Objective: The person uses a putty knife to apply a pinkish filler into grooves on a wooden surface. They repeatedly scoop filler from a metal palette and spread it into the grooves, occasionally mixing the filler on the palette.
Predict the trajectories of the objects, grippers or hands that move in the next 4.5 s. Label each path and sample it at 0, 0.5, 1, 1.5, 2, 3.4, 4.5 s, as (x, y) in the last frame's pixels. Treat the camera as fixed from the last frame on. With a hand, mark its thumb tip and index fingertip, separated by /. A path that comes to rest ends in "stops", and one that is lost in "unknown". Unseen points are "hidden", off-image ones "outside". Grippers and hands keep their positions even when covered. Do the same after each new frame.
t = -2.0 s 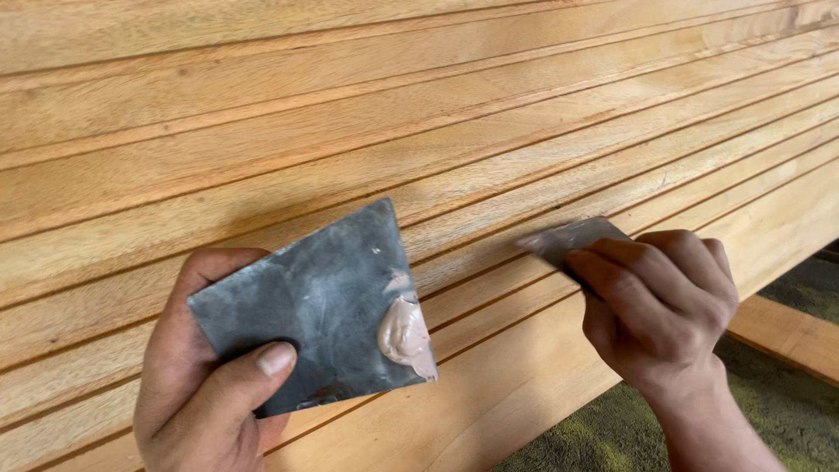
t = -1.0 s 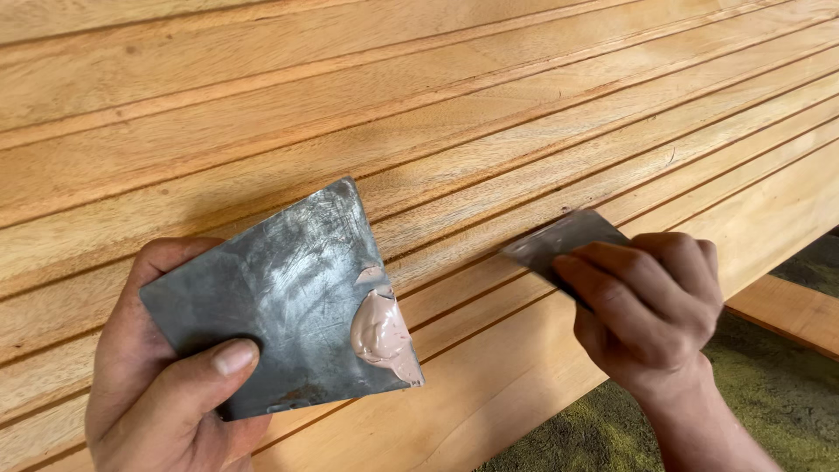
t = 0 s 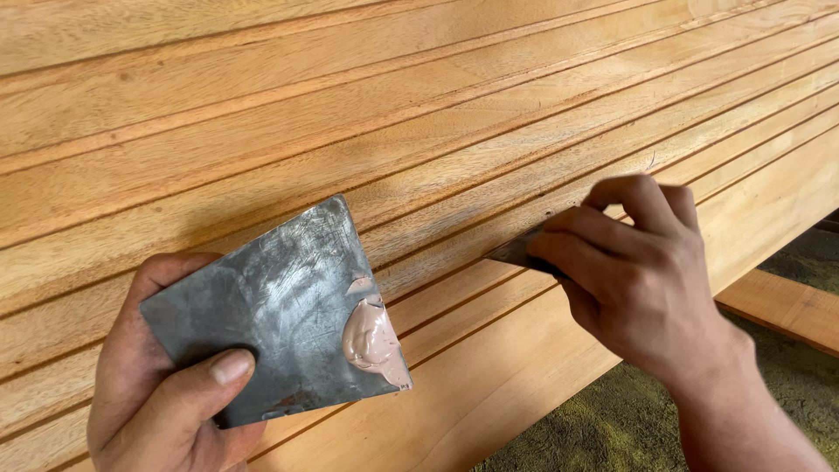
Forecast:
large metal palette plate with pink filler: (283, 315) (314, 337) (316, 328) (310, 307) (300, 316) outside outside
small metal putty scraper: (540, 249) (553, 248) (559, 281) (503, 334) (486, 317) outside outside
left hand: (235, 368)/(229, 268) (274, 387)/(282, 280) (271, 391)/(270, 279) (283, 374)/(247, 280) (273, 383)/(241, 285) outside outside
right hand: (538, 254)/(536, 245) (555, 241)/(545, 244) (582, 296)/(550, 285) (532, 377)/(494, 336) (501, 381)/(460, 336) outside outside

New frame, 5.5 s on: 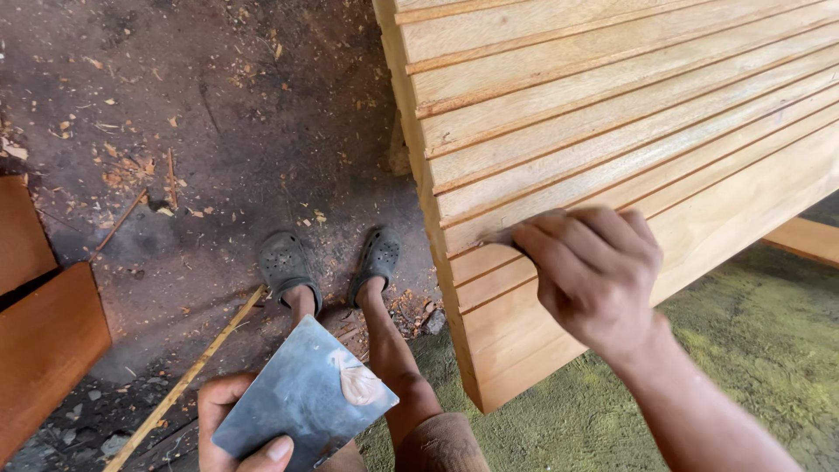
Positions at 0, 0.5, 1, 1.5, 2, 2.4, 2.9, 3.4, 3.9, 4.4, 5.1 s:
large metal palette plate with pink filler: (307, 397) (332, 394) (327, 399) (319, 404) (310, 400) (304, 395) (336, 389) (446, 374) (488, 433) (249, 126) hidden
small metal putty scraper: (524, 235) (533, 230) (542, 242) (536, 244) (489, 248) (548, 240) (579, 199) (538, 371) (591, 421) (436, 462) outside
left hand: (283, 432)/(259, 383) (309, 428)/(286, 380) (306, 432)/(282, 383) (294, 436)/(276, 386) (279, 435)/(263, 384) (279, 434)/(258, 381) (312, 424)/(292, 373) (399, 393)/(397, 303) outside/(443, 390) outside unknown
right hand: (538, 226)/(524, 231) (547, 223)/(539, 219) (552, 257)/(529, 245) (537, 264)/(515, 252) (521, 255)/(491, 243) (558, 258)/(536, 249) (573, 198)/(559, 203) (550, 362)/(520, 294) (609, 422)/(618, 414) (449, 462)/(467, 441) unknown

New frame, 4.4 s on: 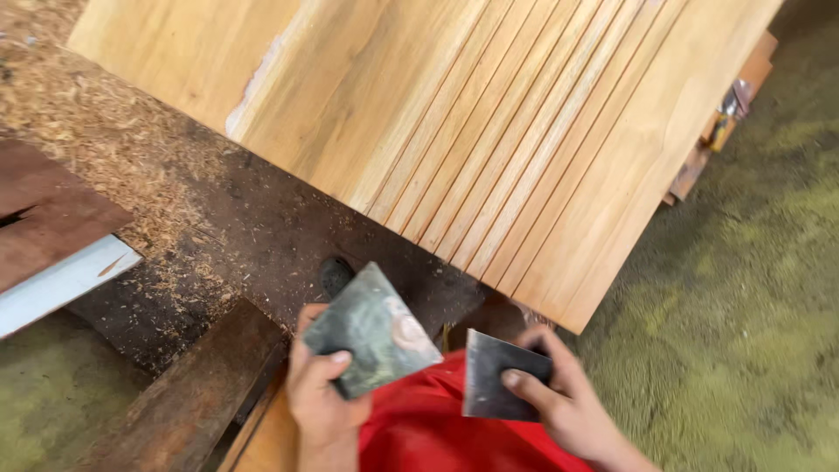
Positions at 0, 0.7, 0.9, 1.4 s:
large metal palette plate with pink filler: (371, 332) (335, 141) (298, 51) outside
small metal putty scraper: (506, 378) (450, 301) (400, 123) outside
left hand: (336, 355)/(339, 307) (293, 138)/(319, 97) (245, 36)/(286, 15) outside
right hand: (509, 375)/(519, 363) (452, 302)/(446, 280) (356, 163)/(386, 129) outside

